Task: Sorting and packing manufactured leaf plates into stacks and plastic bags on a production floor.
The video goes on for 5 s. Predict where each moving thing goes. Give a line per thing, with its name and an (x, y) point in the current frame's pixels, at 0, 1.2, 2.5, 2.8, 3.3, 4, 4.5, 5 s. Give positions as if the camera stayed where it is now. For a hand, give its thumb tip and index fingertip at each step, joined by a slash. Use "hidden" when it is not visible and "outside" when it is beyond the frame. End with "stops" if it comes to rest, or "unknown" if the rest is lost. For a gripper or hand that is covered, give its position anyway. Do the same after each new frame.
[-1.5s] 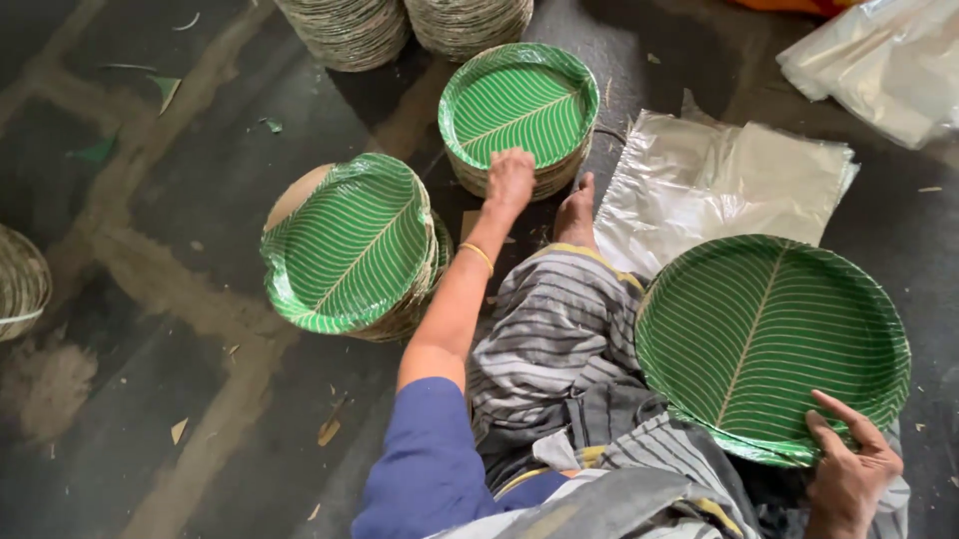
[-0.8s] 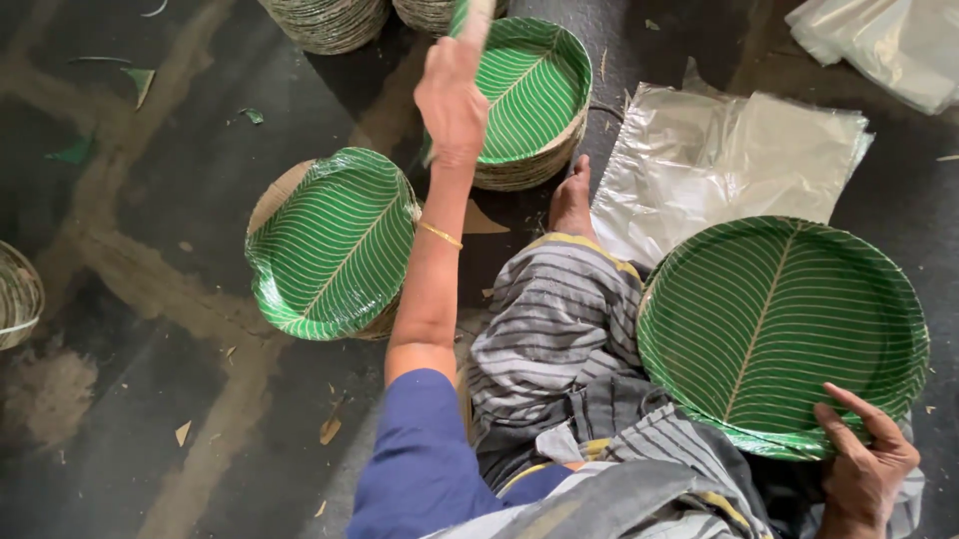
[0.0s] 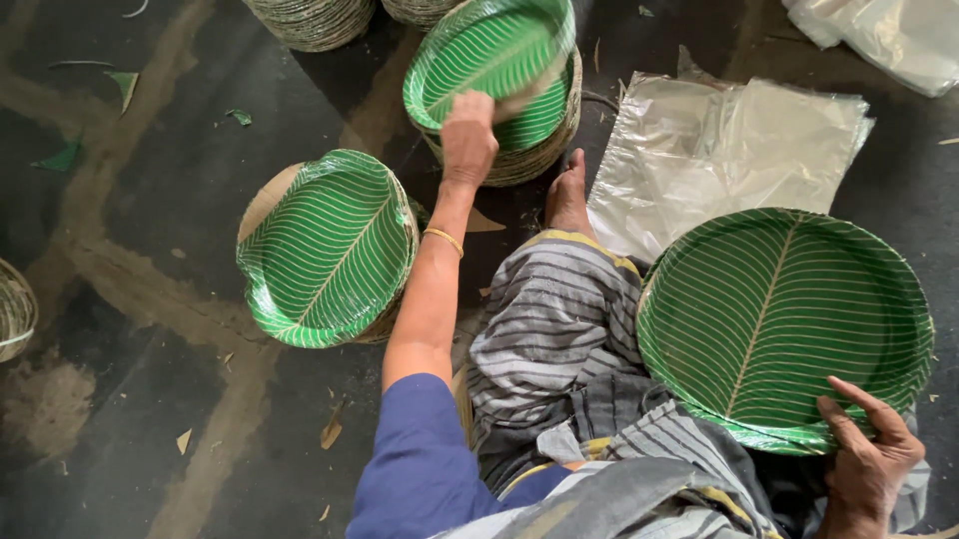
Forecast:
stack of green leaf plates: (784, 329) (772, 317) (874, 333) (872, 344) (873, 345) (861, 348) (865, 346) (874, 345)
small bunch of green leaf plates: (489, 60) (503, 48) (770, 312) (762, 312) (756, 313) (756, 321) (747, 315) (775, 307)
left hand: (484, 120)/(485, 110) (469, 88)/(472, 89) (782, 388)/(801, 362) (757, 377)/(774, 363) (713, 343)/(723, 319) (780, 401)/(781, 390) (722, 364)/(727, 362) (791, 425)/(794, 369)
right hand: (819, 408)/(838, 387) (822, 386)/(838, 361) (826, 385)/(868, 333) (755, 411)/(863, 336) (739, 425)/(854, 354) (741, 430)/(821, 377) (776, 411)/(822, 375) (811, 395)/(828, 360)

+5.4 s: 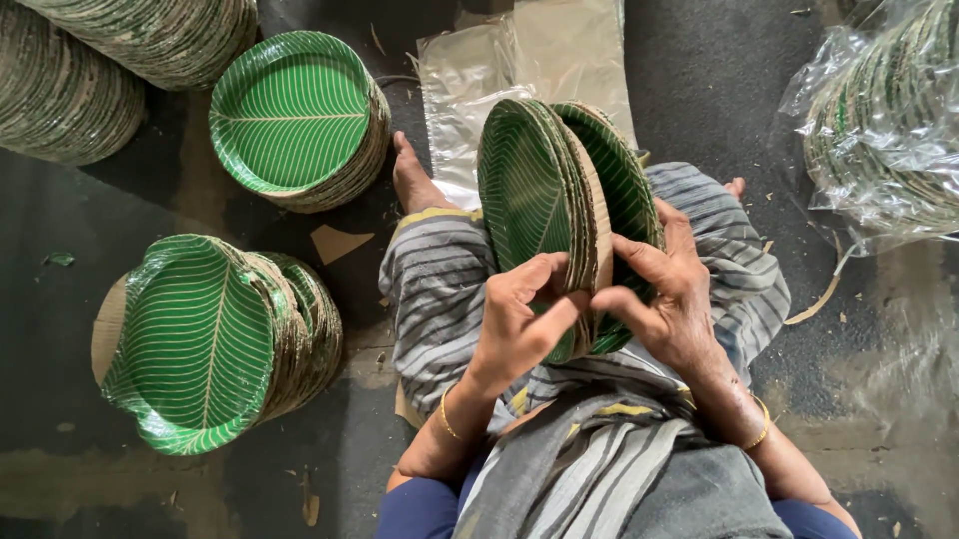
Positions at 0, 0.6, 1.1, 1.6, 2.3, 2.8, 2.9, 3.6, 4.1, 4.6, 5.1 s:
stack of green leaf plates: (622, 202) (617, 205) (607, 222) (654, 226) (706, 236) (713, 267) (741, 264) (736, 255) (730, 256) stops
small bunch of green leaf plates: (539, 217) (537, 220) (475, 220) (523, 186) hidden hidden hidden hidden hidden hidden hidden
clear plastic bag: (462, 97) (462, 97) (462, 97) (462, 97) (462, 97) (462, 97) (462, 97) (502, 83) (483, 95) (484, 99) (507, 77)
left hand: (583, 297)/(584, 266) (581, 296)/(582, 276) (477, 269)/(474, 239) (546, 248)/(537, 214) (616, 205)/(603, 169) (630, 247)/(623, 221) (637, 244)/(628, 217) (536, 161)/(539, 156) (510, 165)/(494, 159) (473, 154)/(465, 154) (486, 119)/(474, 119)
right hand: (590, 294)/(606, 233) (589, 297)/(602, 234) (601, 271)/(610, 231) (711, 276)/(731, 199) (772, 264)/(784, 242) (718, 271)/(802, 202) (665, 260)/(723, 194) (640, 243)/(686, 183) stops

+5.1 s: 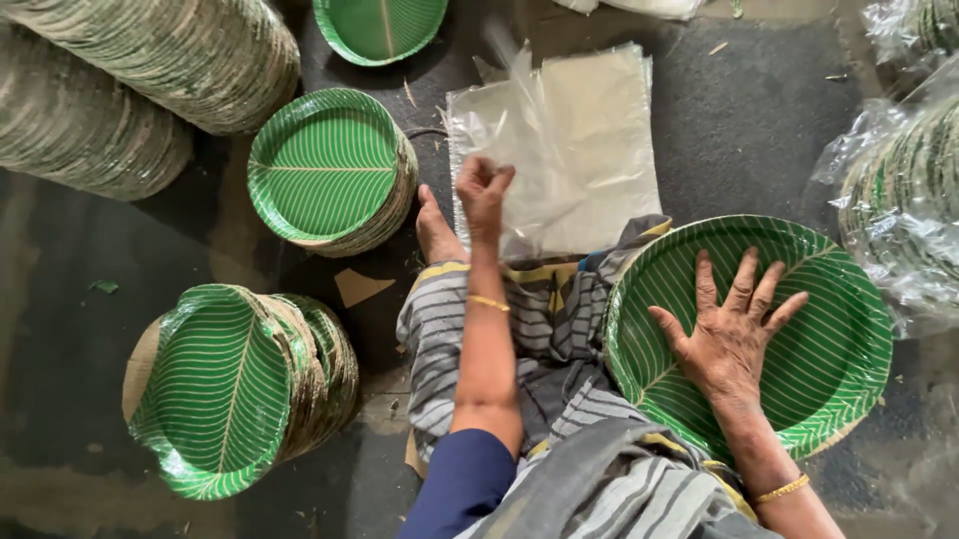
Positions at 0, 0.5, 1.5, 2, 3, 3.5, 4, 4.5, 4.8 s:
stack of green leaf plates: (749, 338) (729, 329) (702, 334) stops
clear plastic bag: (524, 157) (437, 294) (375, 375) (385, 348) (413, 350) (383, 356) (352, 353) (361, 359) (350, 363)
left hand: (509, 171)/(496, 171) (392, 325)/(351, 280) (436, 349)/(432, 348) (401, 334)/(405, 331) (393, 335)/(398, 342) (374, 346)/(377, 343) (400, 341)/(401, 337) (393, 340)/(399, 340) (393, 340)/(394, 341)
right hand: (653, 311)/(703, 252) (641, 322)/(676, 268) (473, 360)/(451, 352) (552, 291)/(515, 264) (544, 245)/(542, 241) (590, 204)/(589, 174) (448, 408)/(413, 346) (449, 419)/(414, 356) (450, 417)/(415, 360)

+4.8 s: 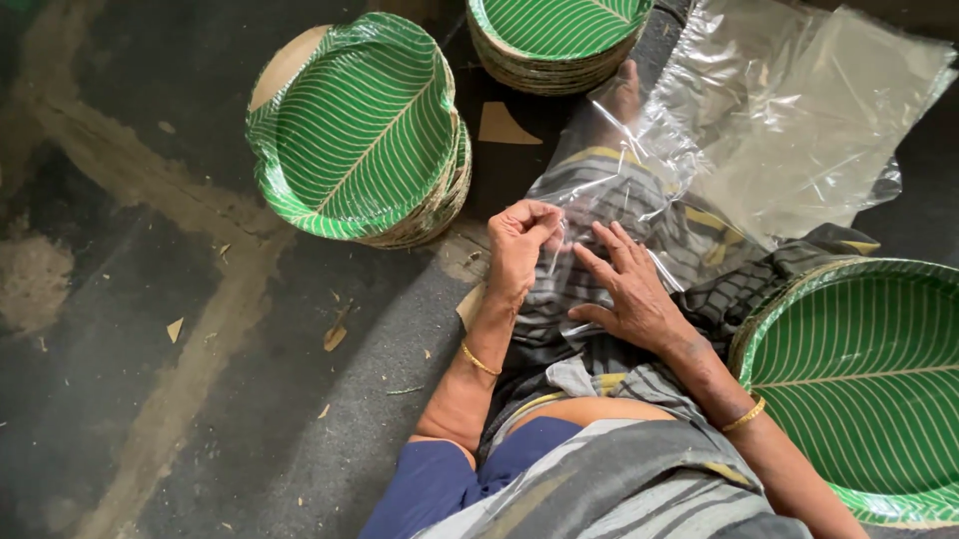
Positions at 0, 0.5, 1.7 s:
clear plastic bag: (611, 210) (611, 201) (820, 306)
left hand: (558, 213)/(557, 214) (566, 216)/(566, 221) (885, 278)/(904, 275)
right hand: (572, 315)/(576, 244) (585, 300)/(594, 245) (846, 339)/outside

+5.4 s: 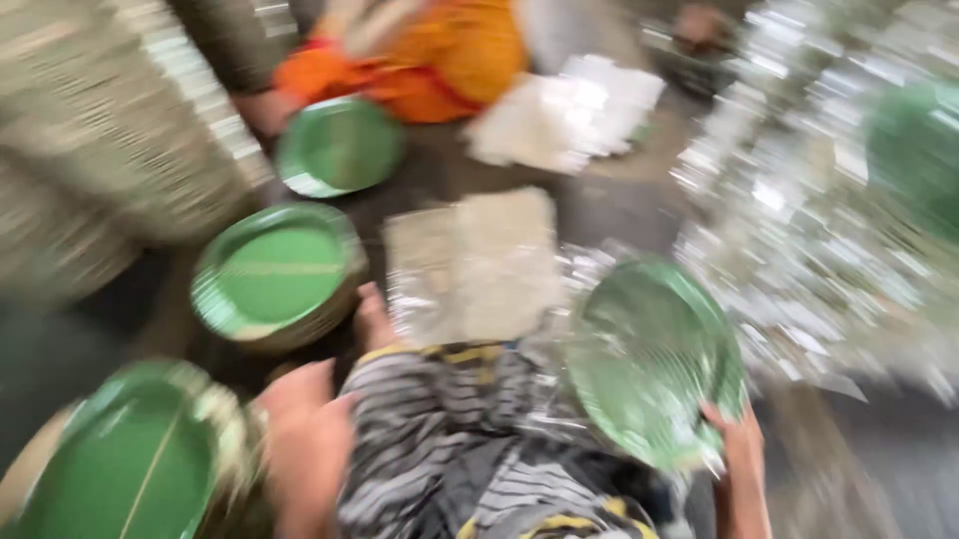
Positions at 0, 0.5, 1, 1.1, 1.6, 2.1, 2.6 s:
crumpled green plates with brown cardboard edge: (112, 464) (20, 537) outside outside outside stops
bunch of dented green leaf plates: hidden hidden outside outside (63, 513) outside (295, 400)
left hand: (354, 398)/(324, 366) (174, 508)/(178, 506) outside outside (192, 530)/(178, 524) outside outside
right hand: (707, 407)/(724, 391) (651, 239)/(635, 243) (545, 333)/(532, 329) (517, 342)/(504, 345) (478, 391)/(471, 378) (367, 423)/(344, 425) (374, 354)/(369, 341)

